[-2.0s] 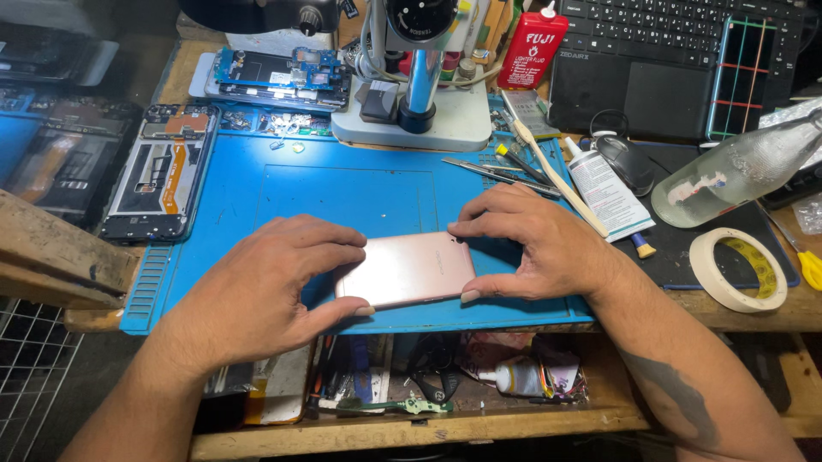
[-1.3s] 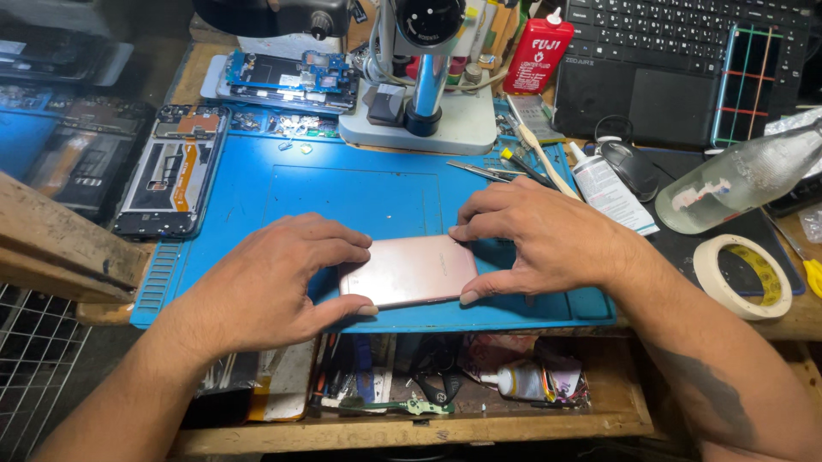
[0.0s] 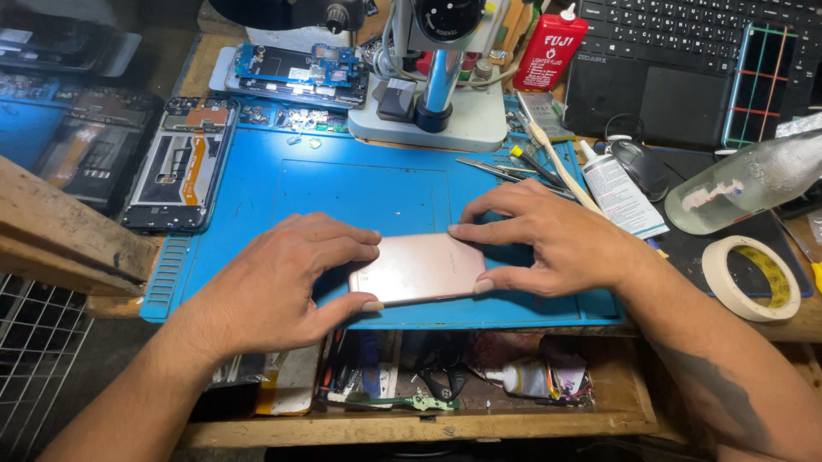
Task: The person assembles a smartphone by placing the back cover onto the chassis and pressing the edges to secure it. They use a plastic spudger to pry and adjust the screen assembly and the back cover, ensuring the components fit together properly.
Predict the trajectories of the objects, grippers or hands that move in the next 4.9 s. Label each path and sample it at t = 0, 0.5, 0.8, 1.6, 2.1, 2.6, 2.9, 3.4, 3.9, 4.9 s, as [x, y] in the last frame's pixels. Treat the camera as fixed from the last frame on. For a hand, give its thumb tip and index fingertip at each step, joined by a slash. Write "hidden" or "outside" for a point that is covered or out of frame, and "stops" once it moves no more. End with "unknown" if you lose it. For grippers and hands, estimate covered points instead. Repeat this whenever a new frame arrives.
rose-gold smartphone with white front: [417, 268] [413, 267] [410, 268] [373, 276] [372, 276] [420, 265] [427, 258] [437, 255] [438, 256] [436, 247]
left hand: [372, 303]/[369, 257] [370, 304]/[369, 257] [369, 303]/[369, 255] [368, 303]/[370, 255] [368, 302]/[368, 259] [378, 309]/[373, 244] [376, 285]/[377, 251] [435, 269]/[440, 239] [438, 270]/[440, 244] [408, 249]/[414, 226]
right hand: [485, 288]/[456, 236] [426, 298]/[411, 239] [409, 308]/[402, 237] [388, 300]/[401, 256] [389, 304]/[405, 256] [487, 304]/[466, 232] [482, 284]/[471, 236] [476, 285]/[475, 250] [477, 282]/[477, 246] [479, 268]/[481, 229]

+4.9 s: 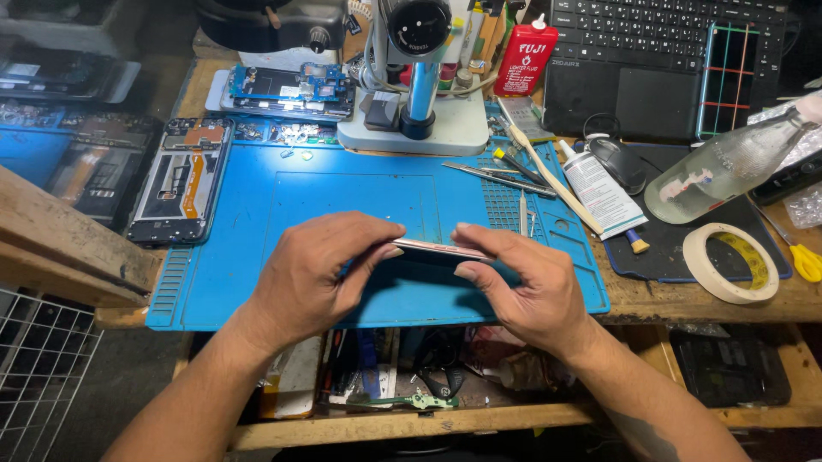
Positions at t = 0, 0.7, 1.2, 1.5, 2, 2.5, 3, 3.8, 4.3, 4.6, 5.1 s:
rose-gold smartphone with white front: [421, 250] [434, 257] [453, 260] [457, 259] [458, 260] [448, 229] [446, 257] [447, 281] [453, 271] [452, 277] [452, 281]
left hand: [394, 253]/[398, 231] [406, 263]/[411, 239] [446, 269]/[453, 243] [444, 271]/[454, 244] [445, 266]/[456, 249] [460, 292]/[413, 204] [414, 282]/[434, 251] [442, 297]/[442, 269] [437, 291]/[438, 266] [445, 298]/[435, 253] [453, 292]/[437, 271]
right hand: [463, 269]/[463, 232] [488, 265]/[487, 243] [481, 278]/[484, 255] [478, 276]/[480, 254] [472, 271]/[474, 253] [479, 281]/[499, 271] [486, 291]/[552, 220] [462, 293]/[458, 268] [476, 295]/[467, 250] [474, 290]/[459, 260] [483, 292]/[459, 267]

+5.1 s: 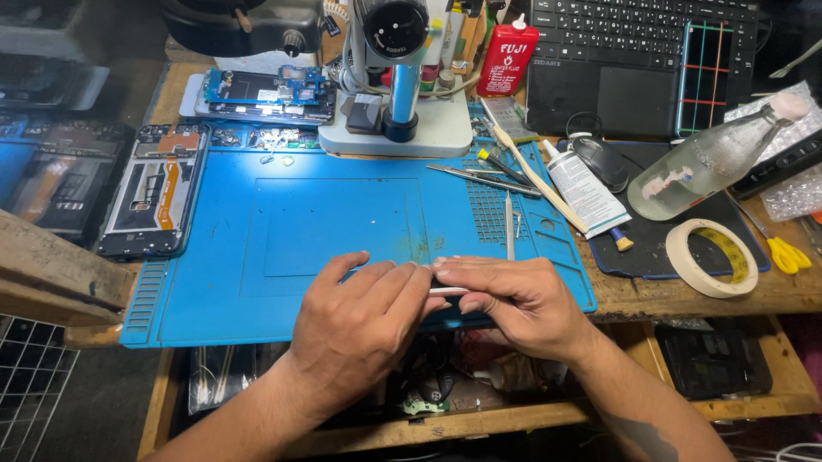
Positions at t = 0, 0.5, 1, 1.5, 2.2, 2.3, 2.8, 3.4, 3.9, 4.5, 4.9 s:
rose-gold smartphone with white front: [438, 287] [452, 283] [432, 294] [423, 284] [423, 283] [423, 283] [458, 273] [430, 279] stops
left hand: [439, 300]/[422, 278] [419, 304]/[443, 270] [449, 342]/[446, 312] [457, 353]/[449, 325] [462, 353]/[452, 332] [460, 354]/[450, 333] [440, 345]/[437, 290] [407, 318]/[414, 275] [398, 313]/[414, 274] [399, 309]/[411, 273] [403, 305]/[408, 271]
right hand: [470, 297]/[445, 272] [485, 285]/[460, 255] [467, 351]/[452, 292] [461, 363]/[445, 294] [467, 355]/[444, 301] [464, 360]/[440, 301] [478, 291]/[467, 256] [434, 309]/[438, 261] [421, 312]/[431, 264] [421, 301]/[430, 268] [438, 295]/[452, 254]

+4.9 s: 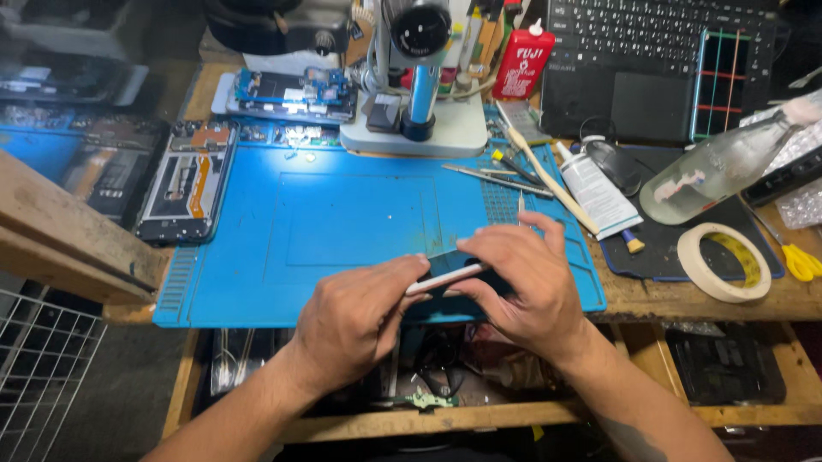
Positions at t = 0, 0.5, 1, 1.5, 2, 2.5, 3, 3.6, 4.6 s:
rose-gold smartphone with white front: [439, 273] [437, 288] [451, 292] [393, 238] [393, 241] [414, 314] [440, 287] [443, 283] [444, 281]
left hand: [417, 296]/[423, 263] [420, 310]/[422, 277] [435, 324]/[441, 250] [408, 261]/[388, 204] [411, 262]/[384, 198] [421, 280]/[443, 261] [421, 303]/[432, 276] [421, 297]/[430, 276] [424, 306]/[432, 274]
right hand: [450, 288]/[465, 248] [454, 294]/[464, 273] [453, 305]/[453, 311] [435, 296]/[442, 252] [435, 298]/[439, 255] [455, 291]/[440, 274] [448, 306]/[447, 266] [449, 311]/[446, 259] [472, 297]/[468, 263]

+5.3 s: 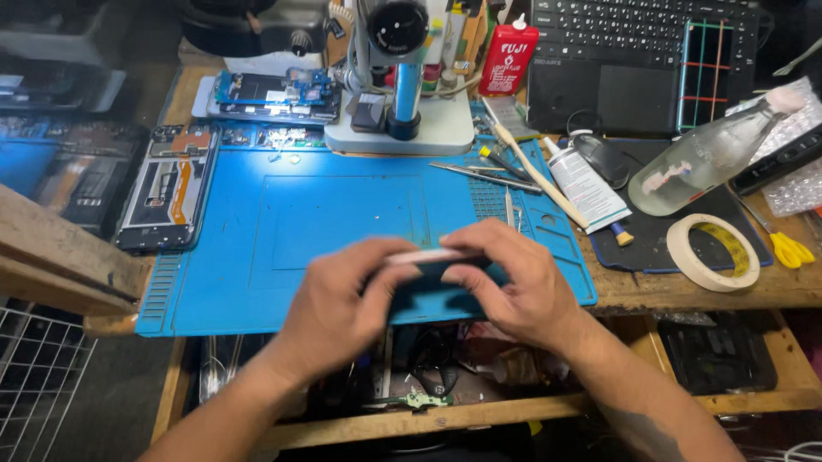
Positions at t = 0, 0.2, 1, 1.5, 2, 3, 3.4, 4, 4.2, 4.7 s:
rose-gold smartphone with white front: [428, 259] [421, 258] [411, 262] [420, 250] [422, 244] stops
left hand: [409, 269]/[412, 249] [399, 235]/[393, 225] [391, 302]/[387, 207] [392, 259]/[393, 233] [396, 251]/[401, 235] [395, 251]/[399, 232] [396, 251]/[399, 232] [389, 253]/[400, 214] stops
right hand: [450, 276]/[449, 243] [448, 249]/[445, 221] [418, 302]/[406, 227] [462, 272]/[454, 247] [449, 265]/[434, 228] [471, 258]/[471, 245] [466, 277]/[457, 242] [787, 307]/[802, 277] [748, 346]/[760, 323] [815, 355]/outside

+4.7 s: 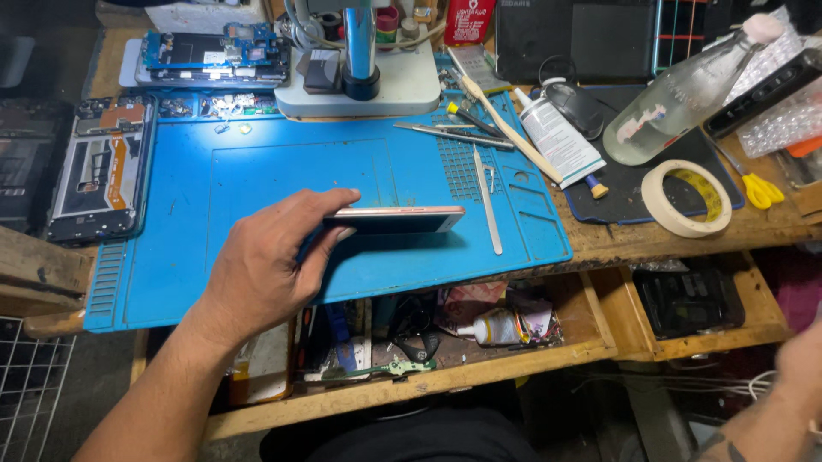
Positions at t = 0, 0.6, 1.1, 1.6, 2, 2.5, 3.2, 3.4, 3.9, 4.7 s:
rose-gold smartphone with white front: [385, 219] [384, 224] [384, 228] [372, 168] [370, 175] [355, 207] [364, 212] [354, 215] [338, 205] [232, 120]
left hand: [348, 234]/[355, 196] [346, 238]/[352, 199] [346, 241]/[354, 199] [340, 209]/[337, 194] [367, 225]/[360, 184] [338, 219]/[328, 176] [338, 223]/[334, 201] [331, 229]/[317, 199] [334, 221]/[290, 167] [202, 176]/[167, 165]
right hand: [774, 297]/[783, 293] [713, 278]/[729, 267] [690, 272]/[714, 254] [643, 273]/[683, 236] [406, 250]/[389, 182] [394, 241]/[394, 207] [409, 261]/[399, 196] [517, 213]/[524, 159] [527, 146]/[528, 115] [503, 184]/[500, 122]

